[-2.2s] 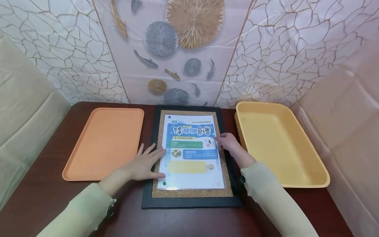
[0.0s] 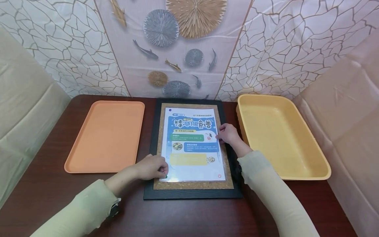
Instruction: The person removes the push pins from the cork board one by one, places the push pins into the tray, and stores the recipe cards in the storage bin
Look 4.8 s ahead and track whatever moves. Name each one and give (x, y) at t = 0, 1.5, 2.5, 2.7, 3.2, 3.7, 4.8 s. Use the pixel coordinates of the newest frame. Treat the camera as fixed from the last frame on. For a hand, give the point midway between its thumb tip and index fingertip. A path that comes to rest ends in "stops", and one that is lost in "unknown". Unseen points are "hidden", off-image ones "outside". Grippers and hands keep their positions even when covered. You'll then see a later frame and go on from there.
green push pin: (166, 176) hidden hidden hidden hidden (129, 117) (129, 117)
left hand: (169, 176) (136, 124) (132, 120) (133, 119) (133, 119) (132, 113) (211, 158)

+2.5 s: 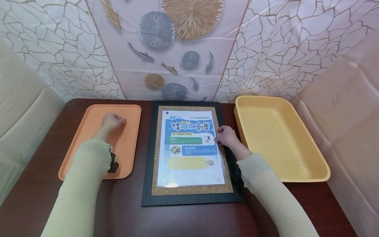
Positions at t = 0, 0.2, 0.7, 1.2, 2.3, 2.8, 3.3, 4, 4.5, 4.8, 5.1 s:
pink push pin: (219, 180) (219, 180) (219, 180) (219, 180) (219, 180) hidden hidden hidden (212, 172) (203, 164) (193, 154)
left hand: (129, 123) (129, 122) (129, 122) (128, 116) (210, 162) (221, 178) (219, 177) (219, 178) (215, 172) (206, 164) (195, 153)

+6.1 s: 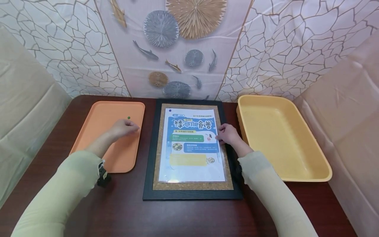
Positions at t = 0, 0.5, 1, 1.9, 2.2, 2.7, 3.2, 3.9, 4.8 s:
pink push pin: (139, 128) (128, 126) hidden hidden hidden (128, 124) (128, 124) (128, 124) hidden
left hand: (143, 129) (131, 126) (130, 126) (134, 111) (152, 102) (171, 107) (174, 109) (178, 110) (169, 112)

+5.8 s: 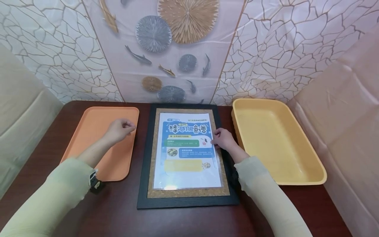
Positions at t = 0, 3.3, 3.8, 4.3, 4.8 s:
dark blue push pin: (134, 128) (112, 141) (112, 139) (118, 137) (118, 138)
colorful recipe card: (186, 149) hidden hidden (272, 143) (272, 143)
left hand: (139, 128) (117, 140) (117, 139) (121, 136) (121, 137)

